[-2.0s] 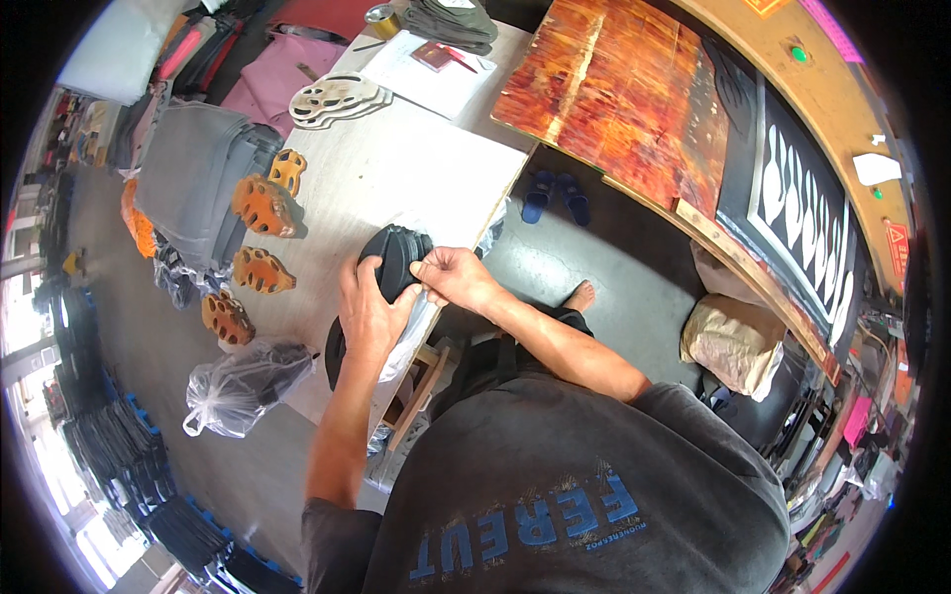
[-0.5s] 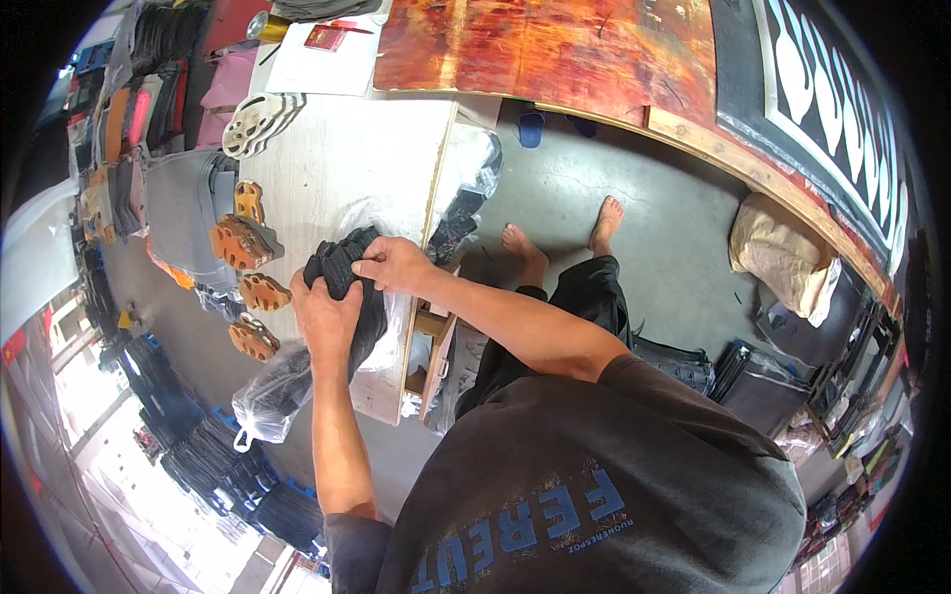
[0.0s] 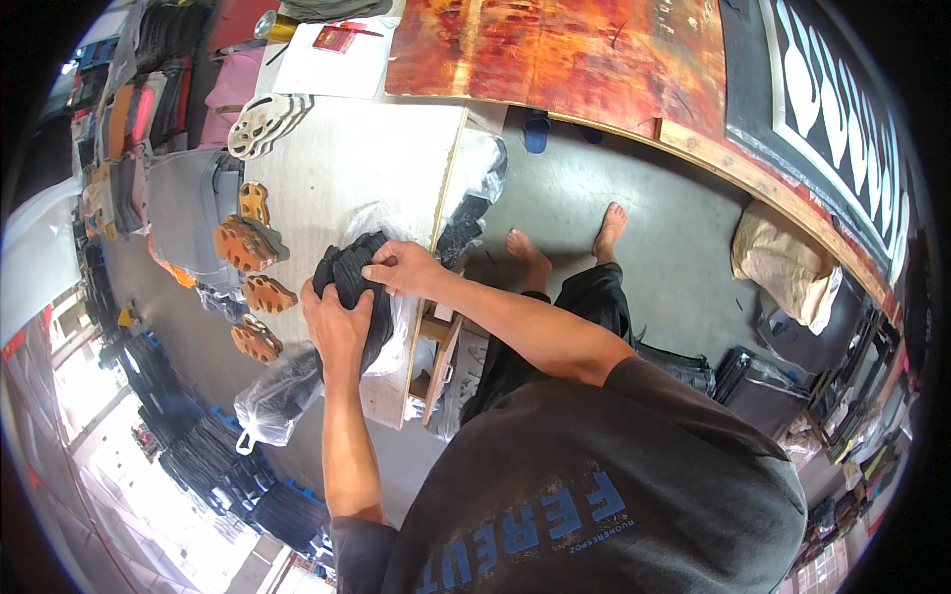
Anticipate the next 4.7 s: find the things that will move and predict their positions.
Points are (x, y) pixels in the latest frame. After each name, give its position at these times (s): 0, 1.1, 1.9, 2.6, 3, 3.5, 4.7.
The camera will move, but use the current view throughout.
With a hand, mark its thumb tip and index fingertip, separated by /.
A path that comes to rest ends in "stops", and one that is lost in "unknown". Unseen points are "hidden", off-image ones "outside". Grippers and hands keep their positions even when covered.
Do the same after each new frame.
stack of black sole-shaped pieces: (364, 294) (364, 309) (358, 313) (354, 287) (350, 279) stops
left hand: (369, 294)/(333, 286) (363, 287)/(345, 275) (358, 291)/(328, 253) (380, 295)/(316, 258) (343, 375)/(327, 372) (530, 300)/(532, 314) unknown
right hand: (365, 271)/(377, 270) (396, 259)/(388, 237) (398, 261)/(379, 228) (396, 247)/(385, 220) (558, 241)/(552, 229) (705, 233)/(696, 226) unknown

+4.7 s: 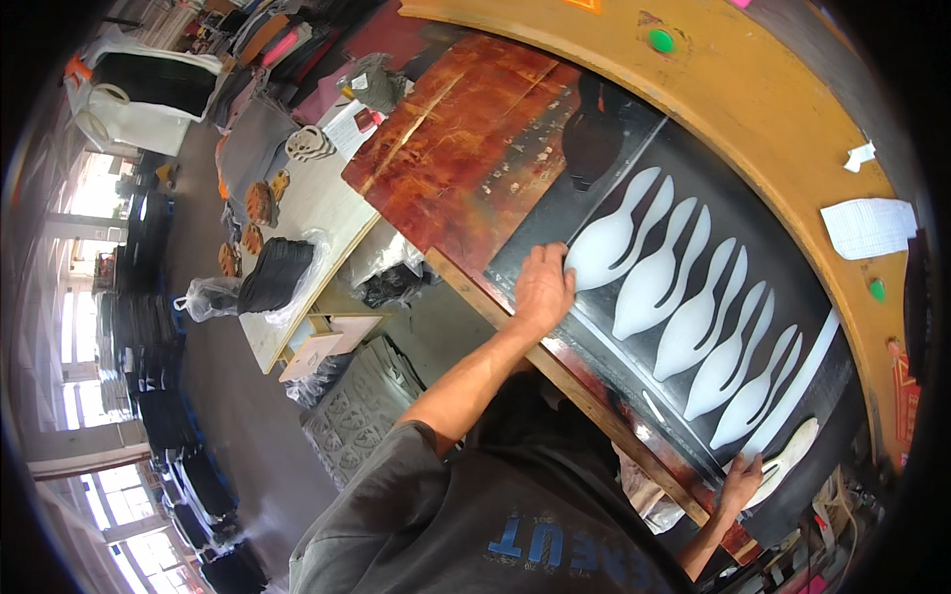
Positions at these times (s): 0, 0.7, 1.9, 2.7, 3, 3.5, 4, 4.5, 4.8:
large black sheet with cutouts: (713, 282) (707, 290) (733, 324) (722, 331) (727, 322) (740, 339) (745, 320) (722, 338) (659, 350)
white sole-shaped cutting die: (788, 457) (788, 457) (788, 457) (779, 488) (769, 419) (703, 259) (701, 255) (682, 252) hidden
red-brown wooden sliding board: (468, 141) (468, 141) (468, 141) (468, 141) (468, 141) (468, 141) (528, 115) (496, 164) (456, 203)
left hand: (570, 274)/(565, 255) (553, 282)/(551, 261) (576, 259)/(566, 239) (586, 288)/(563, 278) (602, 301)/(566, 285) (611, 308)/(580, 293) (603, 313)/(573, 296) (580, 303)/(555, 292) (584, 304)/(570, 293)
right hand: (744, 457)/(756, 455) (740, 483)/(735, 480) (756, 460)/(744, 465) (779, 479)/(801, 479) (776, 403)/(803, 384) (685, 231)/(738, 226) (676, 241)/(728, 240) (782, 404)/(798, 405) (758, 448)/(778, 446)

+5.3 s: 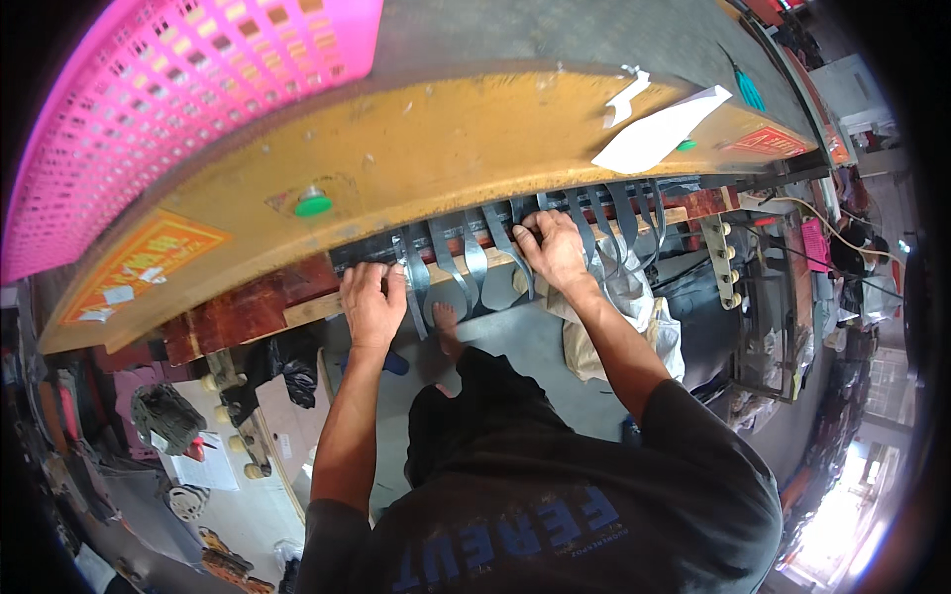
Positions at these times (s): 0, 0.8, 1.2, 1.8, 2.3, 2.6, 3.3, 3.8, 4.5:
large black sheet with cutouts: (498, 226) (558, 294) (579, 290) (579, 290) (604, 253) (560, 224) (538, 226) (613, 262) (625, 281)
white sole-shaped cutting die: hidden (461, 281) (527, 315) (532, 291) (518, 252) (506, 210) (511, 223) (514, 231) (587, 283)
red-brown wooden sliding board: (245, 312) (277, 407) (285, 423) (285, 423) (278, 408) (275, 336) (260, 316) (290, 391) (303, 442)
black forked cut piece: hidden hidden (524, 361) (304, 430) (286, 301) stops
left hand: (397, 269)/(387, 275) (477, 405)/(474, 397) (561, 402)/(535, 388) (329, 477)/(348, 498) (436, 407)/(433, 404) (477, 320)/(470, 316) (460, 276)/(452, 283) (531, 331)/(528, 331) (606, 369)/(588, 366)
right hand: (519, 233)/(527, 227) (455, 357)/(460, 303) (546, 355)/(529, 304) (531, 360)/(536, 316) (548, 305)/(563, 260) (663, 171)/(681, 148) (555, 257)/(557, 256) (501, 286)/(517, 230) (617, 319)/(592, 277)

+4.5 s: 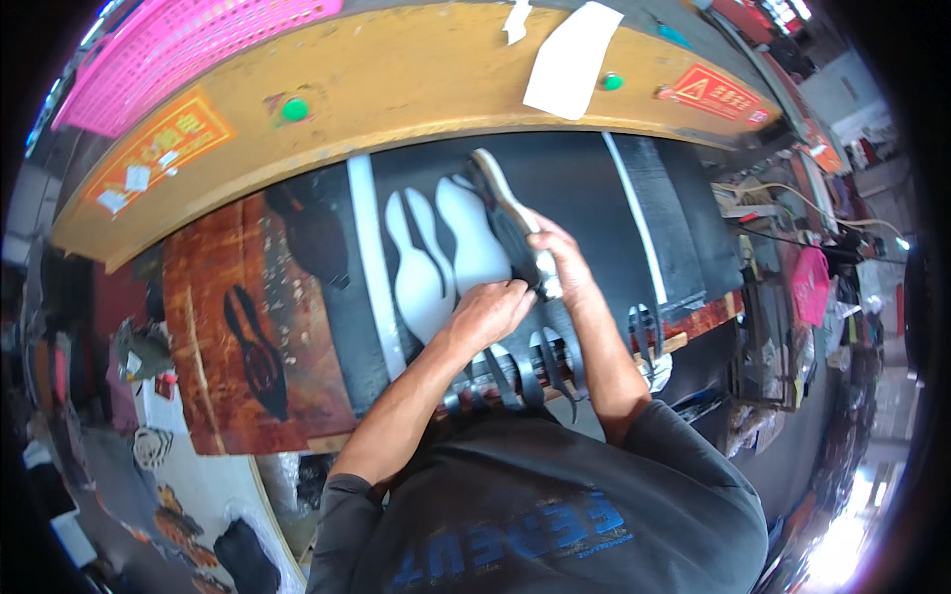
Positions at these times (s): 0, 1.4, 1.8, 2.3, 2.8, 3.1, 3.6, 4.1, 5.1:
large black sheet with cutouts: (542, 208) (560, 262) (500, 296) (498, 300) (514, 294) (514, 319) (514, 315) (582, 321) (540, 358)
white sole-shaped cutting die: (517, 223) (516, 256) (516, 256) (516, 256) hidden hidden hidden (538, 331) (596, 387)
red-brown wooden sliding board: (245, 334) (270, 406) (273, 435) (276, 422) (279, 420) (280, 459) (301, 445) (332, 496) (299, 480)
black forked cut piece: (513, 245) (258, 370) stops
left hand: (533, 299)/(516, 297) (440, 378)/(439, 370) (462, 373)/(448, 374) (467, 375)/(451, 375) (458, 358)/(444, 360) (456, 363)/(443, 366) (460, 378)/(445, 382) (553, 430)/(551, 429) (391, 497)/(390, 483)
right hand: (533, 239)/(514, 209) (573, 303)/(589, 275) (537, 313)/(558, 283) (534, 304)/(547, 283) (643, 302)/(673, 278) (590, 328)/(596, 307) (583, 342)/(586, 333) (531, 389)/(548, 343) (617, 412)/(597, 377)

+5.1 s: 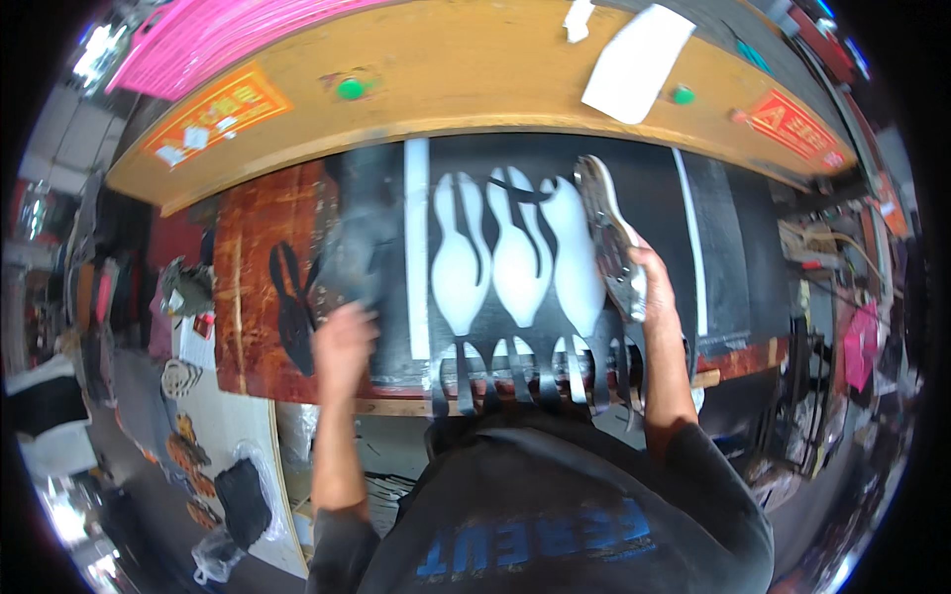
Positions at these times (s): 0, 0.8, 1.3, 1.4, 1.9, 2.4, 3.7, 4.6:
large black sheet with cutouts: (553, 245) (553, 245) (588, 245) (589, 248) (579, 300) (588, 310) (606, 364) (614, 447)
white sole-shaped cutting die: (612, 238) (624, 236) (624, 253) (624, 253) (630, 268) (636, 320) (636, 320) (657, 427)
red-brown wooden sliding board: (275, 290) (275, 290) (275, 315) (279, 322) (288, 342) (298, 362) (307, 410) (326, 464)
black forked cut piece: (354, 252) (292, 312) (342, 476) stops
left hand: (356, 312)/(363, 303) (347, 338)/(352, 350) (459, 361)/(454, 359) (487, 373)/(485, 366) (512, 373)/(508, 368) (511, 366)/(507, 361) (514, 412)/(509, 408) (650, 494)/(633, 477)
right hand: (632, 248)/(613, 222) (608, 293)/(618, 255) (661, 285)/(657, 273) (656, 296)/(668, 272) (620, 324)/(647, 285) (644, 358)/(657, 336) (641, 398)/(651, 384) (661, 440)/(662, 405)

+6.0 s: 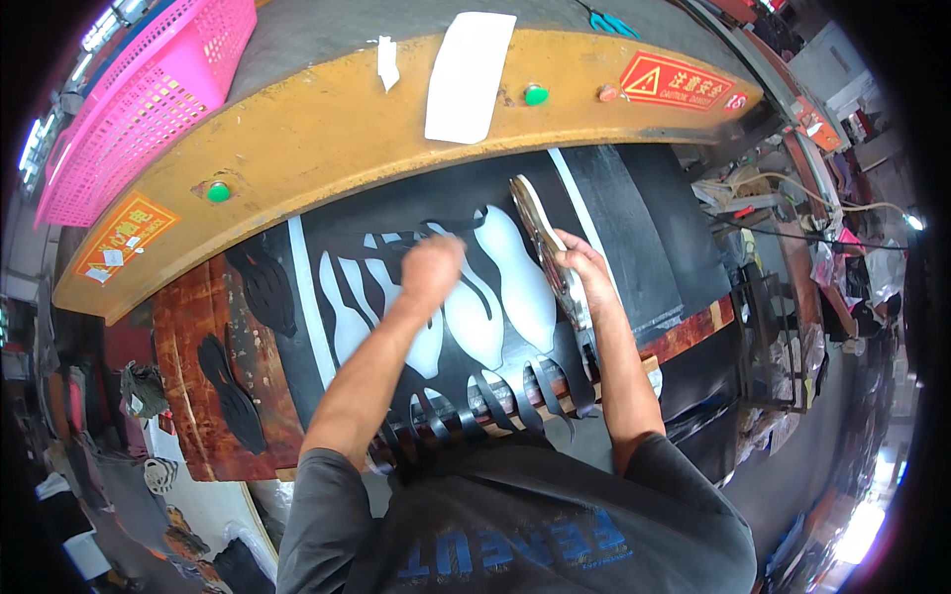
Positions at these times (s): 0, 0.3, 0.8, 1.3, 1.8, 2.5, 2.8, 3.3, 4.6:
white sole-shaped cutting die: (547, 249) (547, 252) (522, 256) (533, 256) stops
black forked cut piece: (401, 255) (330, 247) (450, 293) (454, 307) (457, 309) (395, 264) (403, 310) (411, 332) (446, 333)
left hand: (447, 245)/(439, 242) (299, 256)/(326, 254) (412, 298)/(420, 288) (449, 298)/(441, 311) (446, 277)/(443, 301) (352, 252)/(370, 275) (370, 311)/(391, 315) (409, 356)/(410, 341) (430, 339)/(433, 327)
right hand: (556, 255)/(548, 234) (551, 258)/(544, 236) (513, 285)/(518, 248) (477, 306)/(471, 283) (459, 296)/(464, 294) (463, 276)/(460, 266) (419, 323)/(421, 285) (437, 310)/(421, 302) (445, 314)/(441, 327)

